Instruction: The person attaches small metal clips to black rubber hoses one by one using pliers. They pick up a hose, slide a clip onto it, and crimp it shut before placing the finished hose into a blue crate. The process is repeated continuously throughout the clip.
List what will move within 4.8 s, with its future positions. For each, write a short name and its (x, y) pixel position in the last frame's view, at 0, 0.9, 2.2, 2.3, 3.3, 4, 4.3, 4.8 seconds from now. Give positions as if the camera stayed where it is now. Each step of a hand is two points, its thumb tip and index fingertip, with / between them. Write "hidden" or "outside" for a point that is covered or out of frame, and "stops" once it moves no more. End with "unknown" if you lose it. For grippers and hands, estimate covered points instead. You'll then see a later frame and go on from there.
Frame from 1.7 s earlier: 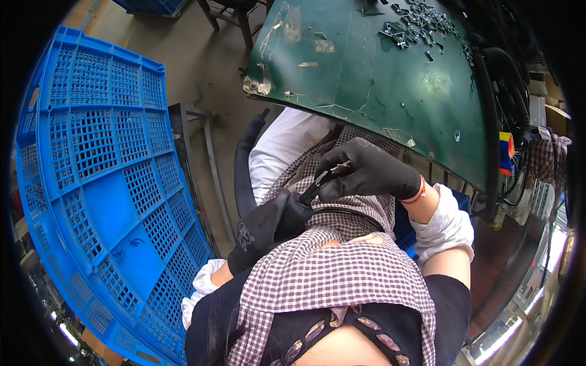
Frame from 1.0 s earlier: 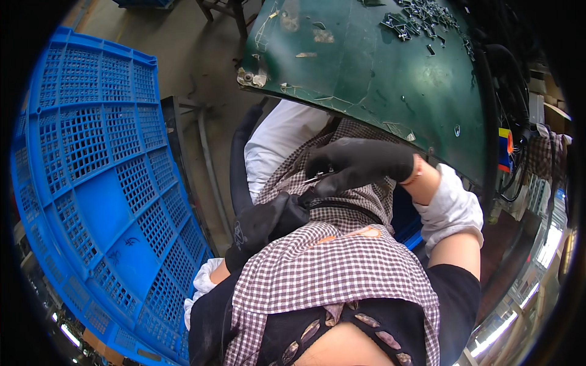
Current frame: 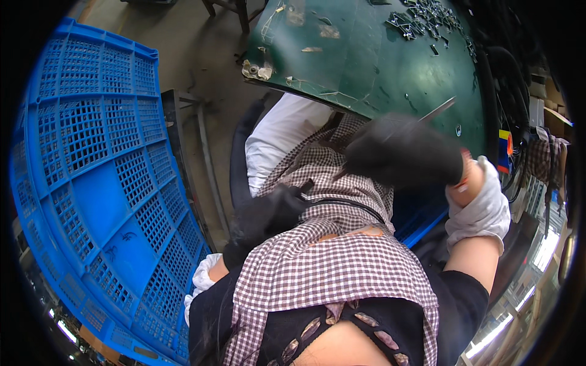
metal pliers: (394, 139) (315, 150) (327, 155) (328, 154) (354, 128) (328, 135) (317, 143) (335, 144)
black foam-sleeved hose: (239, 178) (249, 191) (238, 153) (238, 154) (243, 158) (242, 161) (244, 162) (244, 154)
small metal clip: hidden hidden (294, 166) (294, 164) (321, 137) (305, 161) (299, 170) (304, 164)
left hand: (271, 183)/(264, 160) (200, 181)/(166, 138) (289, 176)/(290, 156) (288, 175)/(289, 155) (300, 193)/(283, 160) (294, 199)/(291, 171) (294, 199)/(291, 174) (297, 203)/(287, 163)
right hand: (359, 168)/(355, 160) (306, 160)/(314, 147) (308, 169)/(315, 166) (306, 167)/(314, 165) (319, 156)/(315, 136) (312, 168)/(318, 168) (308, 172)/(313, 167) (343, 155)/(334, 145)

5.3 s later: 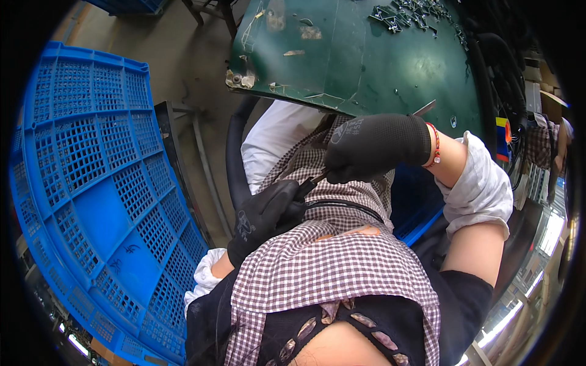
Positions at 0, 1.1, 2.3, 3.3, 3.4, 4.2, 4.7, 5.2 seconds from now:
metal pliers: (371, 145) (422, 72) hidden (438, 58) (436, 60) (382, 80) (292, 149) (330, 181)
black foam-sleeved hose: (236, 174) (191, 216) (425, 271) hidden hidden hidden hidden hidden
black foam-sleeved hose: hidden outside outside outside outside (189, 133) (225, 166) (230, 175)
small metal clip: hidden hidden hidden hidden hidden (351, 115) (274, 172) (285, 184)
left hand: (299, 213)/(292, 186) (149, 189)/(139, 165) (409, 111)/(419, 100) outside unknown
right hand: (340, 179)/(337, 174) (386, 75)/(378, 75) (445, 262)/(445, 263) (429, 39)/(425, 38) (425, 39)/(423, 38) (356, 111)/(350, 94) (279, 182)/(270, 157) (301, 197)/(281, 162)

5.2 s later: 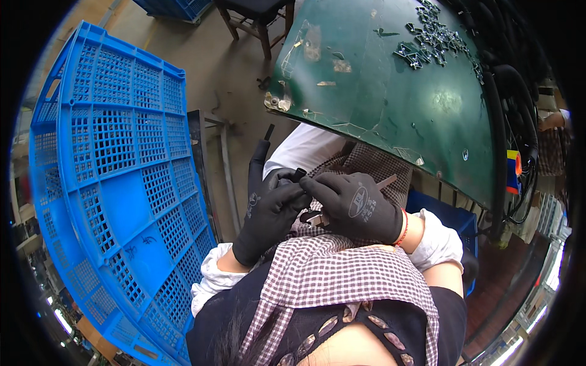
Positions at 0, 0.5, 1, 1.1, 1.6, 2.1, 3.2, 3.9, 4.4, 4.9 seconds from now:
metal pliers: (348, 201) (353, 177) (333, 204) (341, 192) (340, 191) (343, 164) (328, 183) (347, 189) (378, 171) (377, 175)
small metal clip: (308, 200) (316, 211) (324, 222) (327, 213) (331, 208) (324, 178) (328, 215) (312, 198) hidden hidden
left hand: (305, 201)/(307, 188) (316, 211)/(303, 173) (317, 218)/(298, 165) (318, 221)/(300, 168) (314, 228)/(309, 186) (310, 219)/(299, 190) (316, 225)/(308, 201) (315, 219)/(301, 194) (320, 226)/(314, 199) (321, 225)/(314, 200)
right hand: (320, 213)/(307, 180) (330, 212)/(325, 180) (332, 239)/(318, 219) (333, 228)/(318, 206) (334, 220)/(324, 210) (325, 189)/(321, 182) (323, 214)/(326, 209) (350, 197)/(350, 198) (343, 204)/(341, 199) (341, 206)/(341, 201)

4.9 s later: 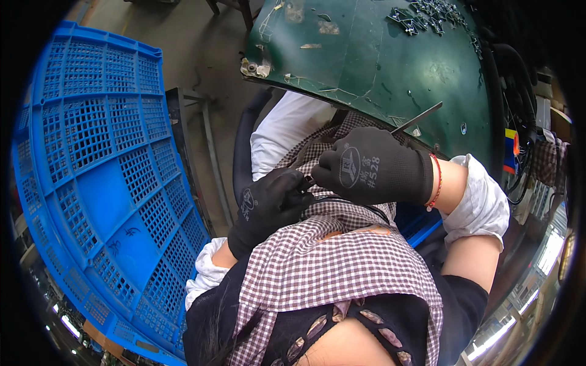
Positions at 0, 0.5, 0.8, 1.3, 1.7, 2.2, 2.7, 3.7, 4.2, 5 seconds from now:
metal pliers: (371, 146) (371, 131) (362, 46) (344, 170) (291, 109) hidden hidden (296, 159) (305, 168) (318, 153)
black foam-sleeved hose: (242, 169) (213, 175) (168, 178) (212, 254) (269, 159) (257, 150) (259, 152) (236, 160) stops
small metal clip: hidden hidden hidden hidden hidden hidden (416, 42) hidden hidden (303, 158)
left hand: (310, 202)/(301, 175) (278, 207)/(281, 179) (157, 235)/(130, 208) (44, 207)/(40, 179) (288, 184)/(273, 130) (279, 169)/(264, 129) (283, 169)/(272, 128) (295, 182)/(303, 163) (285, 173)/(287, 150) (296, 182)/(299, 162)
right hand: (331, 181)/(331, 176) (343, 169)/(329, 156) (362, 81)/(355, 40) (336, 186)/(332, 174) (297, 128)/(302, 118) (412, 38)/(412, 35) (420, 50)/(421, 41) (303, 174)/(290, 123) (292, 181)/(299, 174) (303, 178)/(308, 167)

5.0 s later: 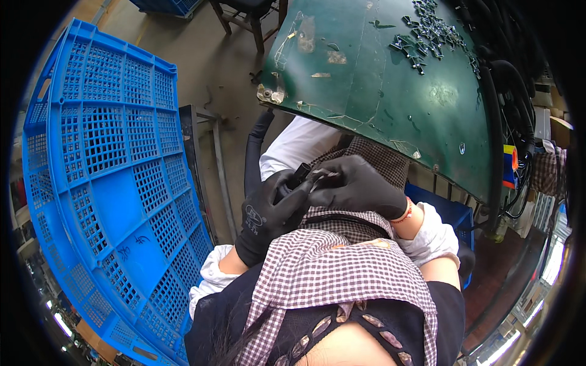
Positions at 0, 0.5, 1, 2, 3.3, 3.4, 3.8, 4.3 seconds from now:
metal pliers: (325, 174) (339, 167) (320, 173) (371, 164) (432, 208) (428, 255) hidden hidden
black foam-sleeved hose: (252, 178) (252, 180) (253, 185) (252, 187) (431, 219) (427, 241) (342, 338) hidden
small metal clip: (311, 178) (324, 176) hidden hidden hidden hidden hidden hidden
left hand: (304, 200)/(308, 182) (314, 212)/(302, 180) (311, 223)/(306, 195) (311, 217)/(303, 189) (527, 155)/(555, 178) (506, 138)/(512, 117) (463, 214)/(460, 201) (435, 158)/(437, 146)
right hand: (311, 197)/(315, 187) (330, 196)/(324, 176) (325, 211)/(325, 201) (356, 185)/(349, 181) (416, 201)/(425, 196) (421, 245)/(429, 243) (350, 337)/(345, 339) (392, 337)/(390, 338)

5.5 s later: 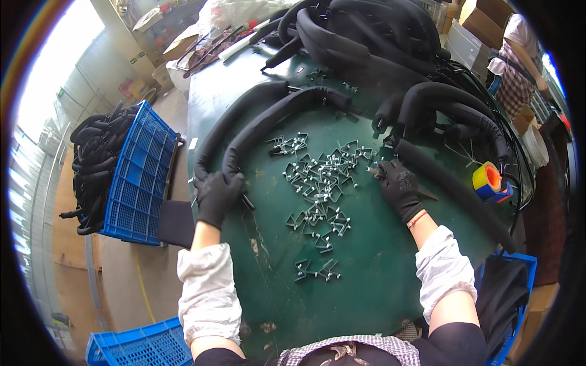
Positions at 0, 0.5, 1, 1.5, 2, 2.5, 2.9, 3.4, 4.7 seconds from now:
metal pliers: (403, 185) (404, 205) (408, 213) (434, 230) outside outside outside outside outside
black foam-sleeved hose: (266, 119) (268, 167) (295, 179) outside outside outside outside outside outside
black foam-sleeved hose: (229, 119) (220, 155) (217, 154) (217, 154) (217, 154) (217, 154) hidden hidden hidden
small metal clip: hidden hidden (396, 211) (414, 227) outside outside outside outside hidden
left hand: (240, 178)/(222, 182) (254, 253)/(262, 236) (272, 221)/(277, 205) (103, 361)/(90, 325) outside outside outside outside outside
right hand: (382, 173)/(383, 169) (397, 206)/(398, 203) (406, 217)/(402, 211) (418, 241)/(411, 233) outside outside outside outside outside

